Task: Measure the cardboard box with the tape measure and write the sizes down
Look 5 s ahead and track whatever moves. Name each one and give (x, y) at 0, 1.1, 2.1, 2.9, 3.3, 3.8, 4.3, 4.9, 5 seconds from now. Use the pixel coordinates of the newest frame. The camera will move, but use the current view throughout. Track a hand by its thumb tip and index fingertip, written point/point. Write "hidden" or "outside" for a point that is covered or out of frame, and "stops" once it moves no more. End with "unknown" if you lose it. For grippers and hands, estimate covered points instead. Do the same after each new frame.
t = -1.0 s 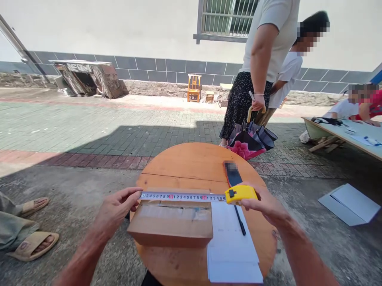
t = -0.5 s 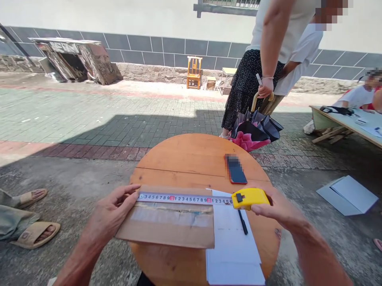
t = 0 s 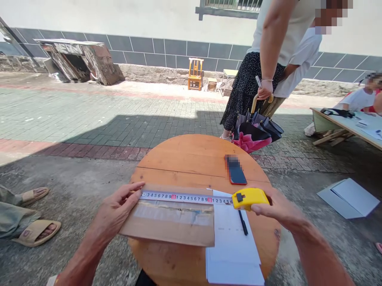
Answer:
brown cardboard box: (170, 216) (168, 225) (168, 225) (168, 225) (172, 225) (175, 186) (168, 191) (167, 193) (165, 195)
yellow tape measure: (249, 199) hidden outside outside outside outside (191, 273) (159, 232) (158, 233)
left hand: (141, 191)/(143, 186) (175, 181)/(180, 181) (186, 190)/(186, 186) (169, 188)/(176, 179) (151, 240)/(162, 213) (166, 165)/(170, 165) (177, 175)/(175, 162) (151, 218)/(154, 200) (149, 218)/(153, 199)

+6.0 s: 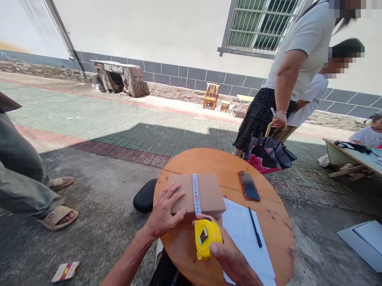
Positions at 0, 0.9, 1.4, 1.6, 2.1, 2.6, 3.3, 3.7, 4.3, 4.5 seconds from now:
brown cardboard box: (195, 196) (195, 197) (194, 198) (194, 198) (194, 198) (194, 198) (194, 198) (187, 189) (183, 184) (183, 184)
yellow tape measure: (207, 238) (208, 238) (216, 272) outside outside (214, 283) (193, 189) (188, 176) stops
left hand: (181, 210)/(186, 194) (181, 209)/(185, 194) (183, 201)/(185, 188) (189, 197)/(188, 184) (199, 206)/(194, 200) (203, 249)/(205, 251) (172, 218)/(163, 202) (173, 199)/(168, 189) (216, 266)/(223, 247) (236, 281)/(243, 260)
right hand: (213, 250)/(199, 217) (210, 256)/(200, 219) outside/(202, 250) outside/(199, 272) outside/(194, 285) outside/(205, 252) (194, 202)/(194, 179) (210, 205)/(213, 191) (259, 226)/(257, 223) (258, 228)/(254, 218)

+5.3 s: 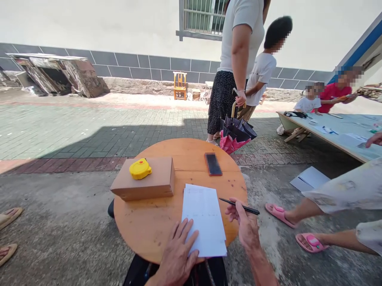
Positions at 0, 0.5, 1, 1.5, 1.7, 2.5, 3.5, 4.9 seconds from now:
black pen: (240, 207) (243, 203) (238, 211) (225, 194) (222, 192) (219, 193) stops
left hand: (194, 249)/(199, 233) (197, 250)/(200, 232) (196, 250)/(199, 235) (204, 224)/(211, 217) (206, 218)/(211, 210) (206, 217)/(211, 206) (206, 214)/(209, 207) (208, 213)/(210, 203)
right hand: (236, 202)/(231, 201) (239, 192)/(237, 194) (226, 204)/(220, 206) (214, 189)/(213, 192) (211, 188)/(210, 190) (210, 190)/(208, 192) stops

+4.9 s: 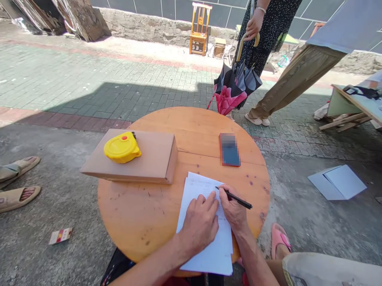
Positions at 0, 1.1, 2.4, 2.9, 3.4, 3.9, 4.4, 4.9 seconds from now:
black pen: (234, 197) (238, 197) (239, 197) (240, 197) (238, 197) (238, 197) (246, 197) (243, 197)
right hand: (222, 189)/(218, 190) (224, 188)/(221, 189) (225, 188)/(222, 189) (227, 188)/(223, 190) (225, 189)/(222, 190) (226, 189)/(221, 190) (232, 186)/(228, 189) (235, 186)/(228, 185)

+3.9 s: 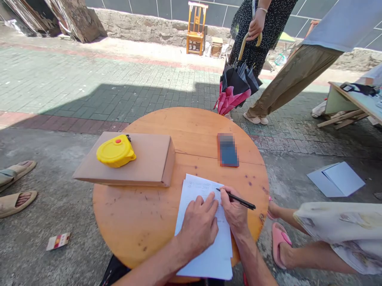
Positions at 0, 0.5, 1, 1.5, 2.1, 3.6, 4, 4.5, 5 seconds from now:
black pen: (236, 199) (245, 198) (243, 198) (246, 197) (258, 199) (253, 213) (244, 197) (239, 197) (238, 197)
right hand: (224, 190)/(220, 192) (231, 188)/(227, 190) (233, 187)/(227, 187) (231, 188)/(227, 194) (253, 184)/(245, 183) (236, 200)/(232, 201) (228, 188)/(225, 190) (225, 189)/(222, 190) (224, 189)/(221, 189)

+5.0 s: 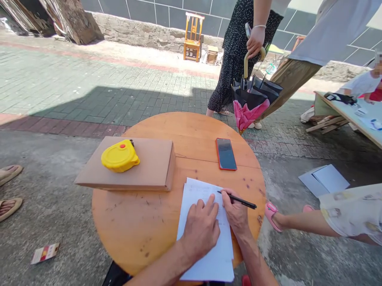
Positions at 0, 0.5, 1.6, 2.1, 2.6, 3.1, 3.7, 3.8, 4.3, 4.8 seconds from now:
brown cardboard box: (128, 164) (128, 164) (128, 164) (128, 164) (128, 164) (123, 171) (115, 202) (122, 202) (129, 203) (117, 215)
yellow tape measure: (121, 156) (121, 156) (121, 156) (121, 156) (121, 156) (117, 155) (185, 186) (189, 192) (199, 203) outside
left hand: (214, 221)/(218, 207) (213, 220)/(218, 207) (213, 222)/(216, 209) (182, 262)/(193, 247) (107, 264)/(117, 247) (79, 189)/(83, 174) (80, 223)/(88, 199) (91, 227)/(94, 204) (104, 226)/(104, 207) outside/(105, 280)
right hand: (224, 192)/(220, 192) (225, 192)/(221, 193) (235, 195)/(227, 182) (243, 200)/(233, 188) (236, 191)/(231, 182) (103, 168)/(125, 147) (184, 189)/(183, 176) (188, 198)/(186, 185) (204, 211)/(198, 196) outside/(187, 276)

